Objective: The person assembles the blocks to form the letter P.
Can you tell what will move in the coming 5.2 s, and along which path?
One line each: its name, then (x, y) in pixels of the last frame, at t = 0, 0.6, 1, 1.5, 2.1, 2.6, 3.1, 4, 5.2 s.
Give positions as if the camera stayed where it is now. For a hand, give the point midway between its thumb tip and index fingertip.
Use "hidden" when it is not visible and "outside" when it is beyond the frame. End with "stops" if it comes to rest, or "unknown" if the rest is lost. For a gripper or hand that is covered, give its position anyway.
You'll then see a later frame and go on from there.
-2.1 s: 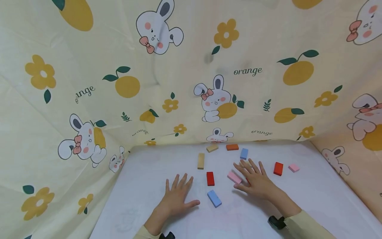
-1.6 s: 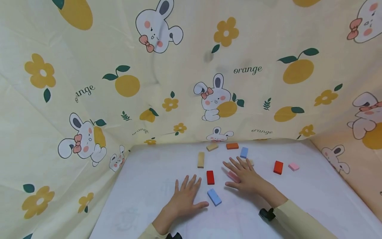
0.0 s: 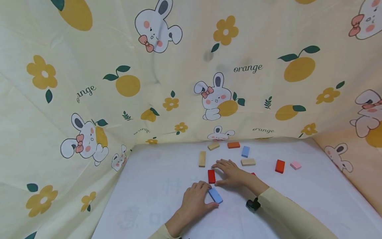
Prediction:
light blue block: (215, 196) (215, 196) (214, 196) (213, 198) (211, 206) (215, 210) stops
red block: (211, 177) (211, 176) (214, 176) (218, 177) (218, 184) (216, 189) (215, 192) (214, 194) (214, 196)
left hand: (217, 196) (217, 197) (216, 196) (214, 198) (213, 206) (216, 211) stops
right hand: (217, 176) (217, 176) (219, 177) (224, 177) (224, 185) (222, 189) (221, 193) (220, 194) (222, 190)

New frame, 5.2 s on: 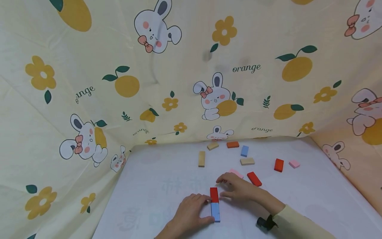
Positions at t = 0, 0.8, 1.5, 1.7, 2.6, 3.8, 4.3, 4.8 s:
pink block: (236, 173) (236, 173) (236, 175) (236, 174) (223, 177) (214, 180) stops
left hand: (217, 210) (219, 202) stops
right hand: (222, 189) (237, 175) (238, 175) (238, 175) (227, 176) (218, 181) stops

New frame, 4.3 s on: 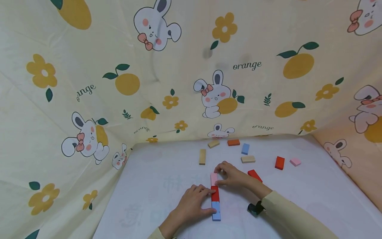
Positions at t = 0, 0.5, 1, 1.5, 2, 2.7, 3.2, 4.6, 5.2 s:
red block: (255, 175) (255, 175) (255, 175) (255, 175) (255, 175) (255, 175) (255, 173) (222, 169) (215, 167)
left hand: (220, 202) (219, 201) (220, 202) (219, 198) stops
right hand: (218, 178) (218, 179) (218, 178) (224, 177) (241, 173) (257, 177) (258, 177) (226, 169) (219, 168)

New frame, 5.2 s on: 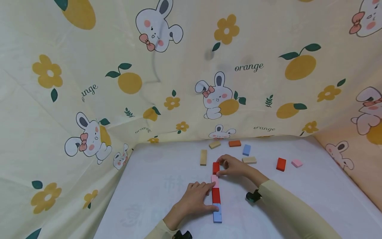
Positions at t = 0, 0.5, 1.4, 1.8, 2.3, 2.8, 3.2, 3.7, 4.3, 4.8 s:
plain wooden block: (204, 157) (204, 157) (204, 157) (204, 157) (204, 157) (204, 157) (204, 157) (204, 158) (209, 156) (213, 156)
right hand: (220, 168) (218, 169) (218, 169) (218, 168) (212, 160) (209, 158) (208, 158) (209, 158) (214, 156) (218, 156)

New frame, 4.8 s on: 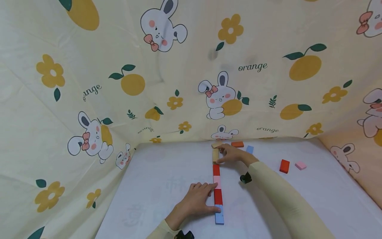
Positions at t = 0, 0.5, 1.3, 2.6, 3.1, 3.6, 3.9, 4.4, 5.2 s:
left hand: (223, 198) (223, 198) (223, 195) (221, 183) stops
right hand: (220, 156) (220, 156) (220, 157) (220, 156) (222, 149) (222, 145) (222, 145) (221, 145) (226, 143)

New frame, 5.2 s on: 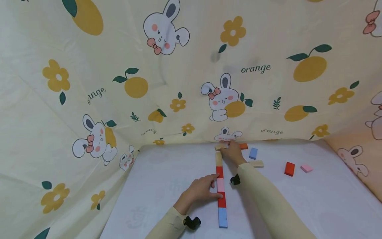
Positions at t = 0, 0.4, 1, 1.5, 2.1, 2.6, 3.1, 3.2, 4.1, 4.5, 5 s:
plain wooden block: (221, 146) (221, 145) (221, 146) (223, 145) (224, 147) (229, 148) (230, 152) (229, 153) (228, 153) stops
right hand: (229, 145) (225, 146) (226, 146) (227, 147) (228, 147) (233, 149) (234, 154) (233, 154) (233, 155) (232, 156) (237, 151)

